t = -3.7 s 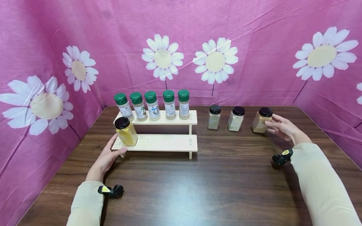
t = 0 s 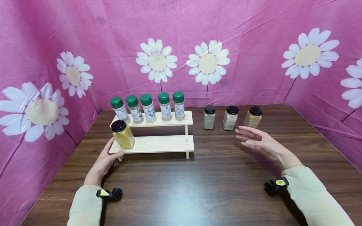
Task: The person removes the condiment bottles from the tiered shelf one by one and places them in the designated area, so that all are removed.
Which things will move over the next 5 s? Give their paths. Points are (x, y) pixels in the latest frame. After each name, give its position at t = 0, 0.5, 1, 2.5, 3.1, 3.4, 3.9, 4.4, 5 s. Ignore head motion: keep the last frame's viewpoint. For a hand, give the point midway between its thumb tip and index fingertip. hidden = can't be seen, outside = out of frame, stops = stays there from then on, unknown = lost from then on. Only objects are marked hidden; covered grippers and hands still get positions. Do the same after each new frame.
right hand: (248, 135) (225, 138) (205, 139) (166, 133) (149, 134) (143, 134) (133, 134) (126, 135) (126, 134)

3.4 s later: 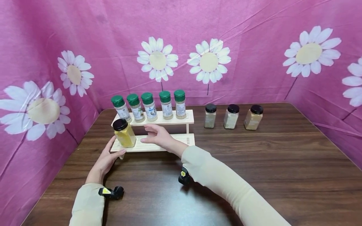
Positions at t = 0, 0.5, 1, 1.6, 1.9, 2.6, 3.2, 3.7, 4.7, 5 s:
black-lidded jar of yellow spice: (124, 133) (124, 133) (124, 133) (124, 133) (125, 134) (132, 134) (149, 132) (169, 133) (211, 125) (215, 125)
right hand: (144, 133) (134, 132) (127, 134) (127, 133) (127, 133) (136, 132) (154, 131) (174, 132) (218, 125) (222, 125)

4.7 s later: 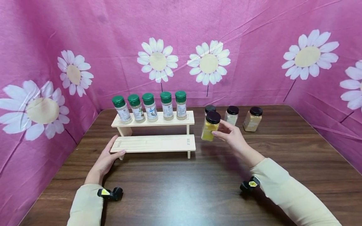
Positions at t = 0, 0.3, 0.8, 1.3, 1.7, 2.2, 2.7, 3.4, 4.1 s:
black-lidded jar of yellow spice: (210, 126) (215, 126) (213, 127) (211, 128) (209, 131) (209, 132) stops
right hand: (217, 126) (222, 126) (222, 126) (219, 128) (219, 131) (218, 132) (217, 132) (217, 123) (200, 105)

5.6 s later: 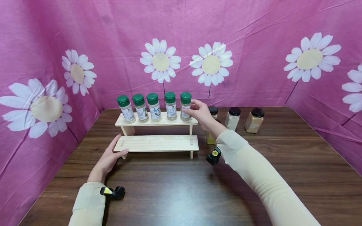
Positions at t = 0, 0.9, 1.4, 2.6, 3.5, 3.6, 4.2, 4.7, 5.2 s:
green-capped spice shaker: (186, 106) (200, 108) (215, 111) (242, 128) (239, 131) stops
right hand: (187, 105) (203, 108) (218, 112) (246, 129) (242, 131) stops

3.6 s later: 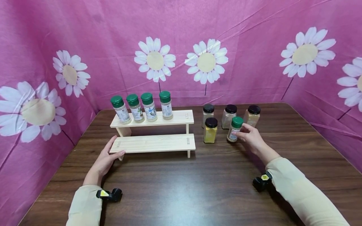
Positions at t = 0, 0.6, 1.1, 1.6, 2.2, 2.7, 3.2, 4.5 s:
right hand: (239, 129) (238, 130) (238, 131) (237, 131) (239, 128) (243, 118) (241, 107) (206, 95)

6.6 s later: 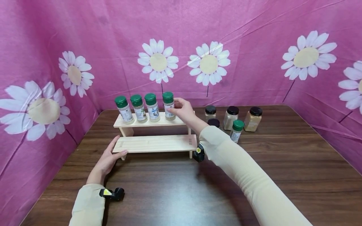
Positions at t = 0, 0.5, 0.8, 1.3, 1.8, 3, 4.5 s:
green-capped spice shaker: (169, 106) (169, 106) (170, 105) (174, 101) (185, 99) (222, 97) (259, 102)
right hand: (171, 104) (171, 104) (172, 102) (176, 99) (188, 97) (226, 95) (264, 102)

